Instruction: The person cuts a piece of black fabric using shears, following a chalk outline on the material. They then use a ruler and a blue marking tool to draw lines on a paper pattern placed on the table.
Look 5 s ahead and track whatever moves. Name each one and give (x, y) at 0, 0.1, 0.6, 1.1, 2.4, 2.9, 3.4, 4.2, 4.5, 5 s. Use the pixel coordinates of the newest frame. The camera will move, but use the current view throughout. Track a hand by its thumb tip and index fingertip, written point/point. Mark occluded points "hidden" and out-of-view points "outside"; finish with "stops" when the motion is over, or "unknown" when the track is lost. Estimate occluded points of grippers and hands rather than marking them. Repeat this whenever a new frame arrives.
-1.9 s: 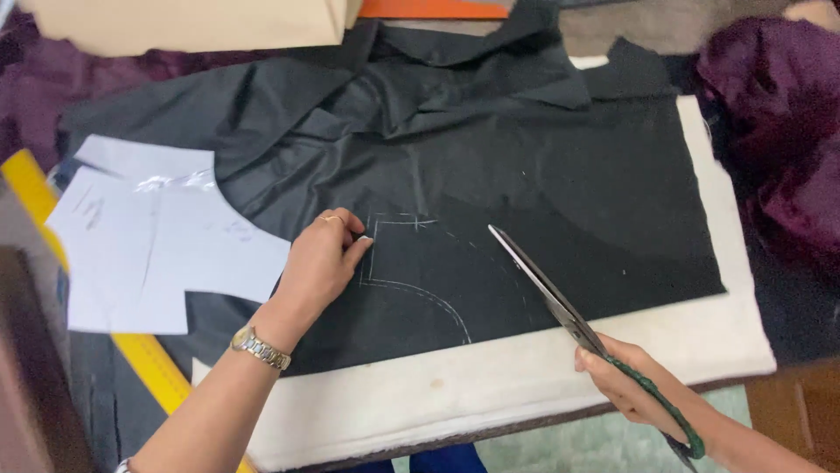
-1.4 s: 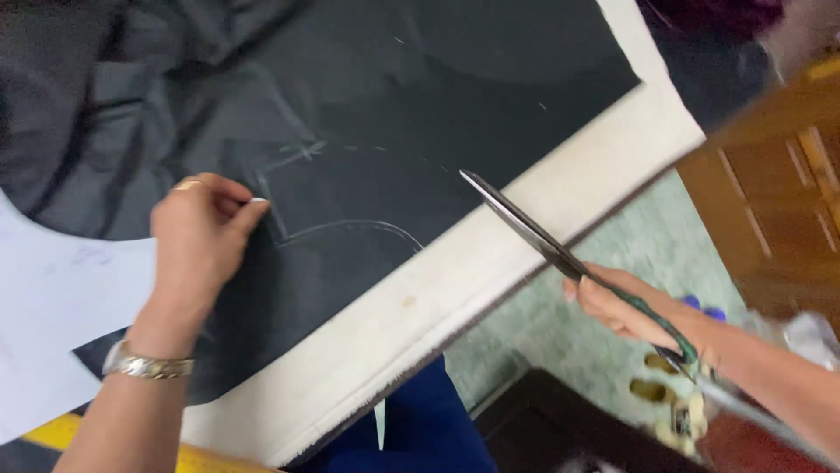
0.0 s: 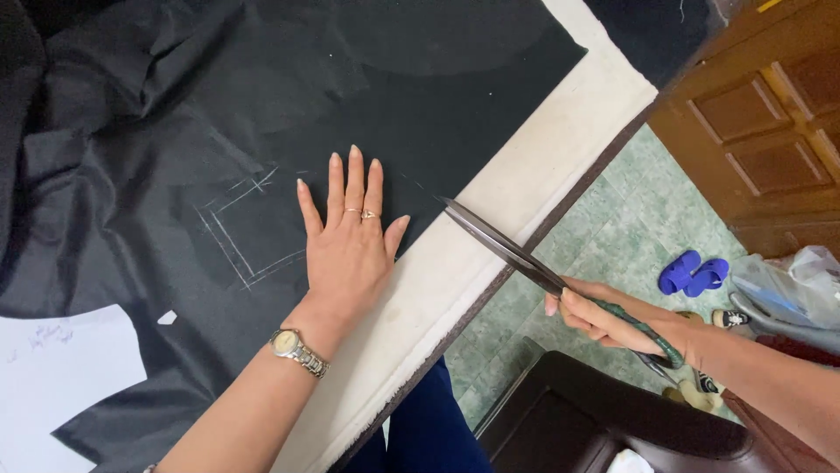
large shears with green-wrapped handle: (554, 281) (552, 281) (543, 273) (534, 271) (531, 251) (528, 240) (528, 221) (525, 194) (500, 181) (500, 169)
left hand: (407, 218)/(378, 161) (407, 219)/(378, 162) (407, 222)/(375, 165) (407, 221)/(375, 166) (409, 222)/(371, 164) (408, 222)/(370, 165) (384, 230)/(319, 184) stops
right hand: (563, 293)/(547, 321) (561, 294)/(546, 323) (550, 286)/(544, 312) (531, 283)/(523, 269) (533, 269)/(509, 275) (514, 255)/(510, 258) (523, 238)/(506, 241) (520, 211)/(503, 206) (494, 201)/(520, 215) (497, 189)/(512, 207)

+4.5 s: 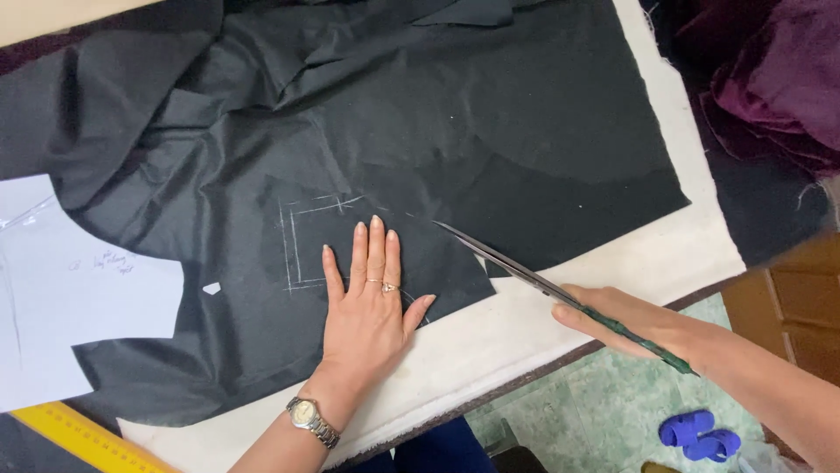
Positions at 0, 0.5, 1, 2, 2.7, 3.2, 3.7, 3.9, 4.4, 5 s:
large shears with green-wrapped handle: (559, 294) (564, 283) (545, 260) (538, 237) (516, 223) (495, 223) (491, 231) (484, 232) (472, 237) (478, 210)
left hand: (433, 296)/(394, 231) (434, 296)/(393, 232) (434, 296)/(393, 232) (395, 275)/(332, 224) (394, 275)/(330, 223) (395, 275)/(330, 223) (394, 274)/(328, 222) (393, 274)/(327, 223) (391, 276)/(324, 224) (393, 279)/(319, 229)
right hand: (546, 313)/(564, 333) (554, 303)/(559, 322) (533, 279)/(573, 285) (533, 259)/(565, 259) (508, 241)/(550, 238) (486, 243)/(525, 244) (482, 249)/(522, 249) (474, 250)/(513, 253) (463, 257)/(502, 261) (474, 227)/(522, 232)

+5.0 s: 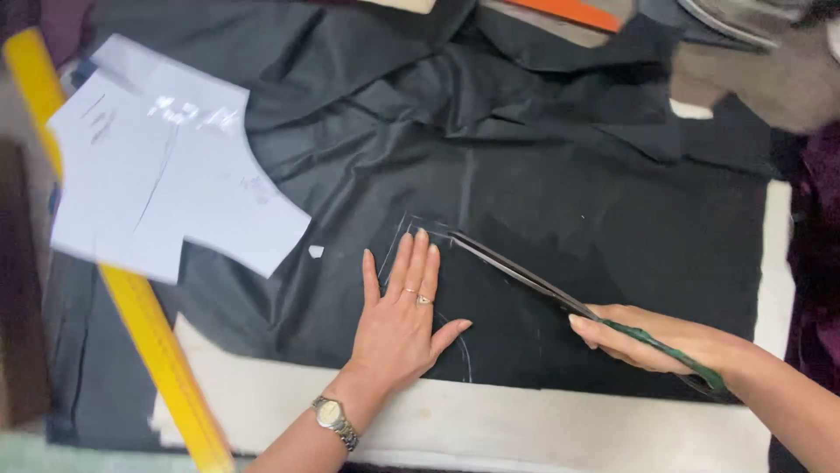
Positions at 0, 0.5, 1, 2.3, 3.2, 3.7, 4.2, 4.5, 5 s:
large shears with green-wrapped handle: (579, 307) (570, 261) (556, 248) (573, 257) outside outside outside outside outside
left hand: (468, 322)/(434, 248) (462, 294)/(400, 250) (462, 294)/(399, 249) (462, 294)/(400, 250) (419, 341)/(409, 281) (435, 354)/(440, 293) (434, 358)/(438, 294) (432, 361)/(435, 296) (428, 368)/(431, 301)
right hand: (570, 321)/(610, 349) (562, 272)/(593, 300) (548, 263)/(582, 283) (568, 276)/(610, 281) outside outside outside outside outside

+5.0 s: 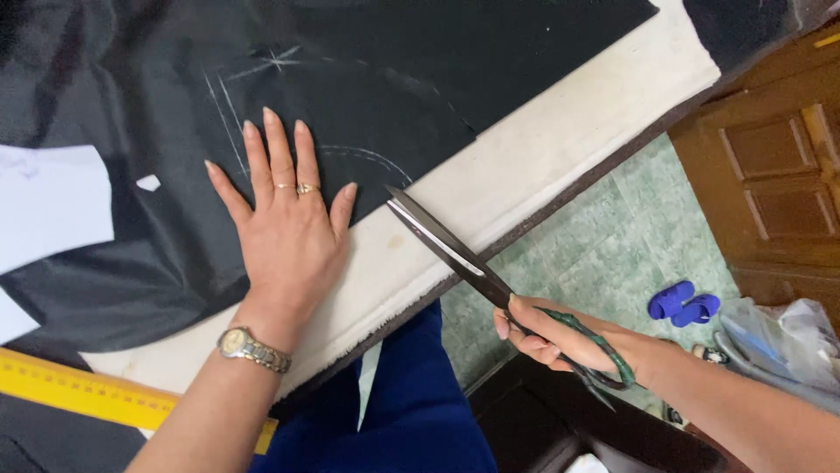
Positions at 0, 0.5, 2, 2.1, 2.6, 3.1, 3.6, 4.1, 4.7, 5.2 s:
large shears with green-wrapped handle: (505, 297) (508, 280) (503, 288) (504, 287) (505, 289) (504, 288) (508, 289) (517, 283) (517, 268) (519, 269)
right hand: (513, 298)/(506, 343) (511, 286)/(513, 325) (502, 304)/(488, 279) (492, 300)/(475, 279) (502, 303)/(507, 281) (489, 298)/(481, 316) (490, 297)/(507, 323) (515, 302)/(514, 278) (510, 279)/(497, 268) (512, 277)/(532, 314)

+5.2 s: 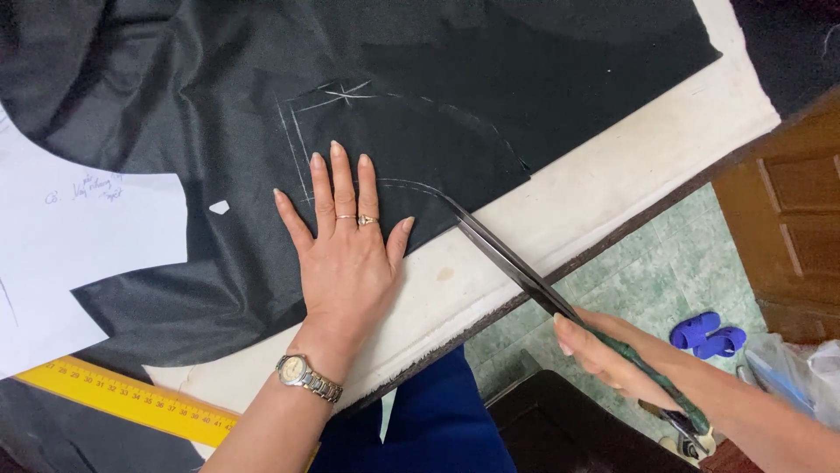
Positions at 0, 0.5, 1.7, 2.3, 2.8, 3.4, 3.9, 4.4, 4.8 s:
large shears with green-wrapped handle: (564, 310) (569, 301) (574, 295) (583, 292) (586, 287) (589, 281) (586, 263) (584, 250) (586, 246)
right hand: (558, 319)/(574, 357) (552, 308)/(584, 339) (556, 305)/(598, 326) (573, 301)/(550, 311) (572, 298)/(556, 291) (563, 295)/(602, 312) (568, 282)/(605, 302) (563, 270)/(558, 279) (568, 268)/(599, 279)

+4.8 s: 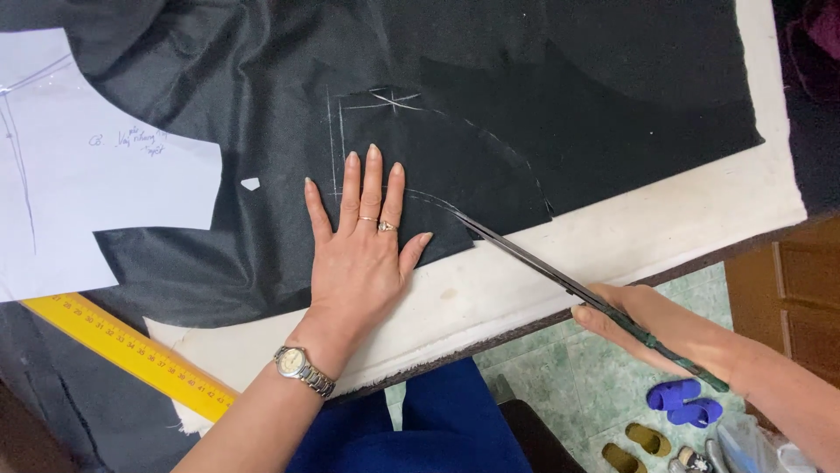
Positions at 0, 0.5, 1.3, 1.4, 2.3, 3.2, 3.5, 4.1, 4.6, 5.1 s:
large shears with green-wrapped handle: (589, 297) (591, 282) (597, 274) (593, 268) (585, 252) (579, 233) (579, 229) (572, 214) (573, 210) (564, 198)
left hand: (431, 234)/(401, 163) (431, 232)/(400, 162) (431, 231)/(401, 161) (432, 231)/(401, 161) (430, 232)/(400, 162) (389, 261)/(381, 229) stops
right hand: (567, 314)/(595, 332) (567, 301)/(601, 317) (586, 298)/(615, 313) (579, 293)/(607, 307) (570, 275)/(584, 292) (567, 256)/(577, 271) (564, 253)/(579, 267) (562, 236)/(590, 249) (564, 233)/(605, 235) (559, 224)/(584, 229)

